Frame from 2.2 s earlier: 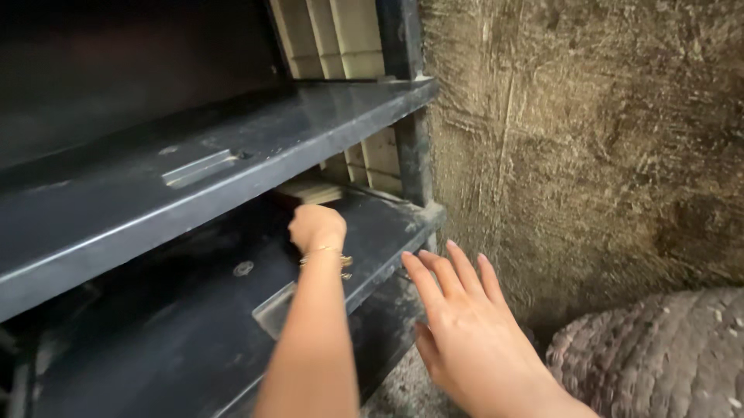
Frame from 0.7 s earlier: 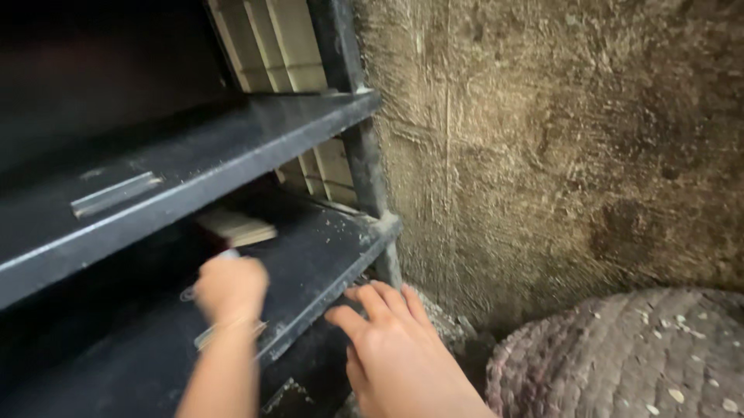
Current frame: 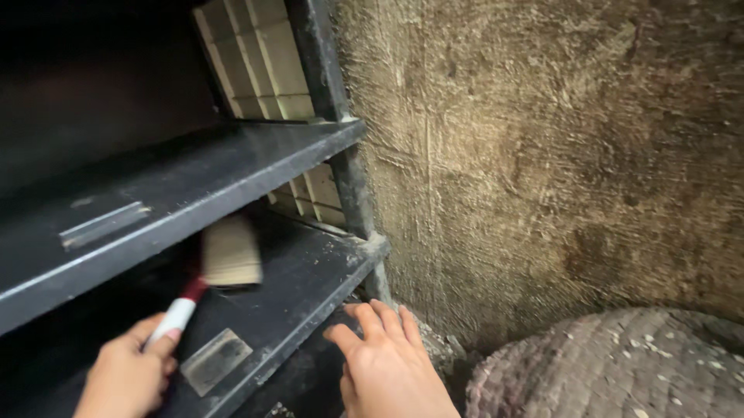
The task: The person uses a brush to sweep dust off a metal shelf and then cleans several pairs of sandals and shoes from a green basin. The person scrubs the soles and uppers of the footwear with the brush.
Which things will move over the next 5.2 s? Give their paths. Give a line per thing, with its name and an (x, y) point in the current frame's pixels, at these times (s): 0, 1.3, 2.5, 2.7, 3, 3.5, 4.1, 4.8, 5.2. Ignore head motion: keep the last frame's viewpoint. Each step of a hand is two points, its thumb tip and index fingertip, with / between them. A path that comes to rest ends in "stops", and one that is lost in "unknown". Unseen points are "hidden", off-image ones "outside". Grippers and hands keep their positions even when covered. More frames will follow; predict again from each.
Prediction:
red hand brush with white handle: (216, 265) (319, 296) (310, 360) (211, 366) (200, 353) (229, 333) (202, 351) (239, 363) (212, 343)
left hand: (182, 331)/(183, 318) (296, 395)/(282, 364) outside/(225, 406) outside/(186, 400) outside/(150, 406) outside/(179, 392) (189, 404)/(180, 383) outside/(192, 406) (208, 387)/(199, 385)
right hand: (353, 378)/(330, 328) (323, 378)/(301, 312) (353, 363)/(331, 303) (350, 362)/(329, 303) (350, 360)/(329, 302) (362, 353)/(343, 292) (364, 354)/(346, 293) (374, 382)/(350, 325) (369, 383)/(349, 323)

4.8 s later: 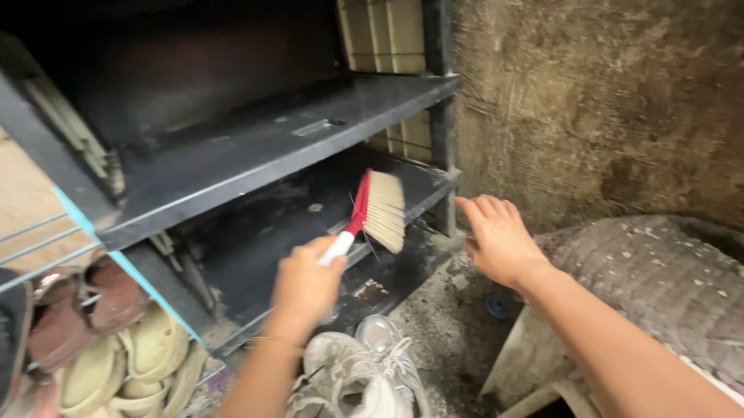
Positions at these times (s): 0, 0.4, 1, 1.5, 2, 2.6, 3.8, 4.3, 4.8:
red hand brush with white handle: (371, 215) (341, 204) (446, 196) (439, 196) (489, 210) (394, 237) (265, 206) (224, 295) (212, 319)
left hand: (339, 256)/(333, 241) (339, 233)/(329, 234) (415, 234)/(405, 230) (398, 230)/(391, 222) (424, 248)/(420, 239) (333, 276)/(331, 267) (283, 254)/(261, 226) (210, 381)/(207, 339) (207, 378)/(213, 336)
right hand: (470, 243)/(458, 199) (468, 242)/(460, 196) (467, 242)/(460, 196) (465, 242)/(459, 196) (463, 242)/(457, 197) (464, 252)/(453, 206) (438, 255)/(417, 209) (292, 295)/(265, 255) (310, 295)/(280, 255)

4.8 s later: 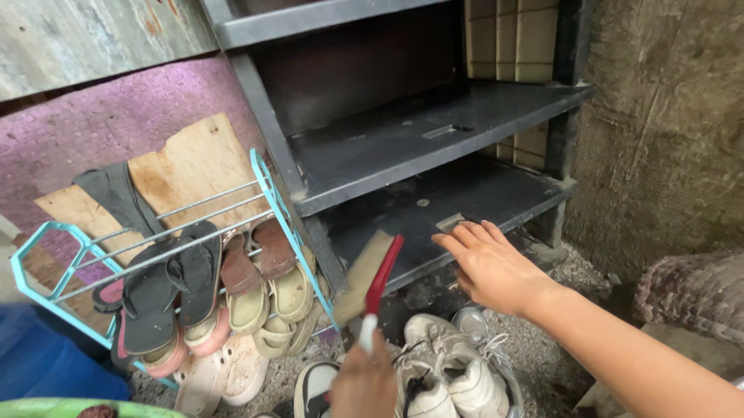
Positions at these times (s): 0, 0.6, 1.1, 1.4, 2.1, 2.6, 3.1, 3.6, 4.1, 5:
red hand brush with white handle: (372, 281) (370, 279) (383, 278) (349, 333) (328, 237) (280, 186) (433, 39) (540, 58) (569, 68) (533, 103)
left hand: (368, 332)/(372, 296) (354, 345)/(359, 299) (355, 352)/(358, 319) outside/(305, 369) (270, 211)/(287, 197) (237, 146)/(217, 127) (363, 55)/(351, 50) (488, 88)/(488, 89) (509, 76)/(510, 75) (424, 95)/(420, 98)
right hand: (462, 275)/(435, 233) (456, 284)/(431, 243) (452, 293)/(425, 247) (451, 306)/(418, 259) (312, 231)/(306, 187) (263, 157)/(262, 149) (423, 85)/(394, 47) (562, 30)/outside (578, 17)/outside outside

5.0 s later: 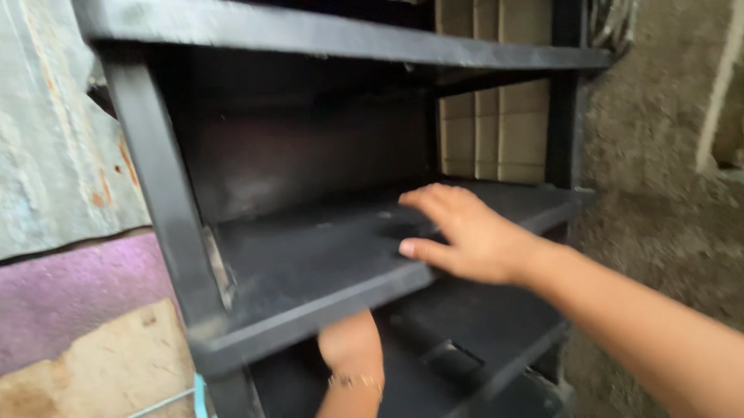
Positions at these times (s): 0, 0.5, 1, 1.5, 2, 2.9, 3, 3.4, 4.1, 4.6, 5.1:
red hand brush with white handle: (501, 356) (484, 379) (237, 388) outside (464, 261) (288, 220) (251, 235) hidden (289, 189) hidden outside
left hand: (370, 313)/(366, 314) (396, 410)/(385, 410) outside unknown
right hand: (414, 251)/(408, 203) (351, 269)/(343, 232) (308, 296)/(319, 264) (345, 257)/(343, 238) (390, 242)/(374, 215) (369, 262)/(357, 226) (368, 258)/(357, 224) (356, 256)/(337, 227) (332, 265)/(312, 228) (338, 291)/(312, 256) (381, 264)/(367, 242)

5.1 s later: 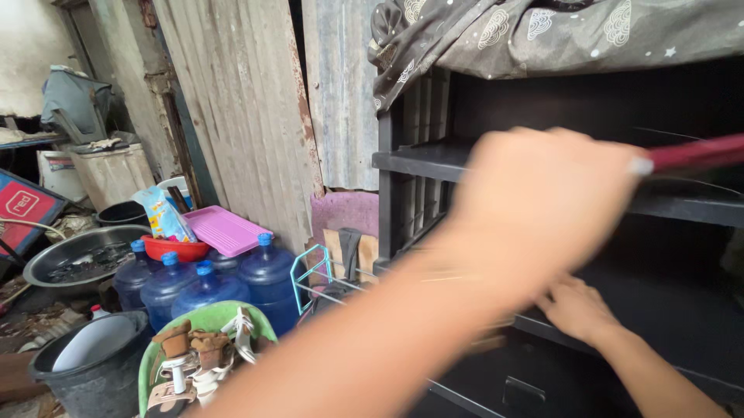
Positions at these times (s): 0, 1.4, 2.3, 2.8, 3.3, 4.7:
red hand brush with white handle: (695, 157) (539, 151) (416, 148) (471, 138) (388, 125) (88, 345)
left hand: (595, 189)/(603, 185) (523, 172)/(520, 179) (349, 180)/(360, 175) (414, 147)/(413, 155) (283, 164)/(292, 162) outside
right hand: (540, 290)/(547, 273) (733, 210)/outside (604, 197)/(625, 172) (547, 196)/(562, 174) (509, 196)/(521, 165) (149, 396)/(144, 403)

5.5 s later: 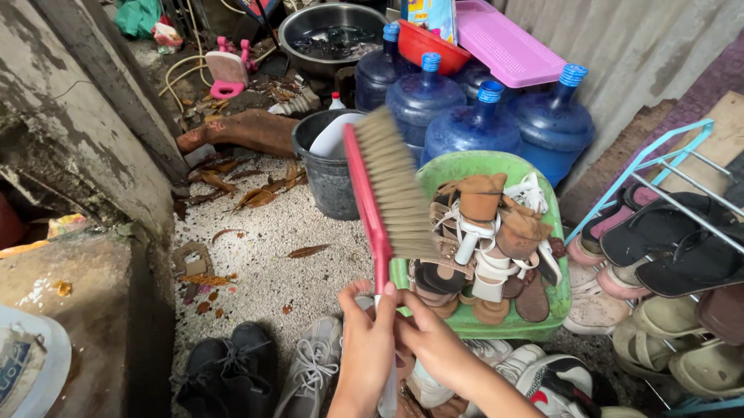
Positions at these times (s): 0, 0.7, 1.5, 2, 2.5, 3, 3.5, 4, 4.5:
red hand brush with white handle: (384, 203) (391, 205) (371, 211) (362, 212) (388, 209) (394, 207) (356, 207) (366, 213) (340, 207)
pair of brown block-heel sandals: (498, 211) (490, 196) (475, 188) (471, 201) (497, 199) (497, 203) (501, 201) (500, 198) (499, 164)
left hand: (391, 289)/(374, 288) (383, 287)/(375, 277) (365, 288)/(353, 275) (359, 285)/(344, 277) (384, 287)/(374, 276) (387, 279)/(385, 271) (362, 274)/(359, 272) (367, 281)/(356, 274) (340, 274)/(330, 269)
right hand: (391, 317)/(382, 296) (453, 218)/(496, 192) (461, 202)/(482, 173) (448, 222)/(475, 192) (486, 212)/(517, 185) (487, 223)/(520, 192) (489, 225)/(527, 198) (490, 215)/(534, 202) (486, 196)/(535, 179)

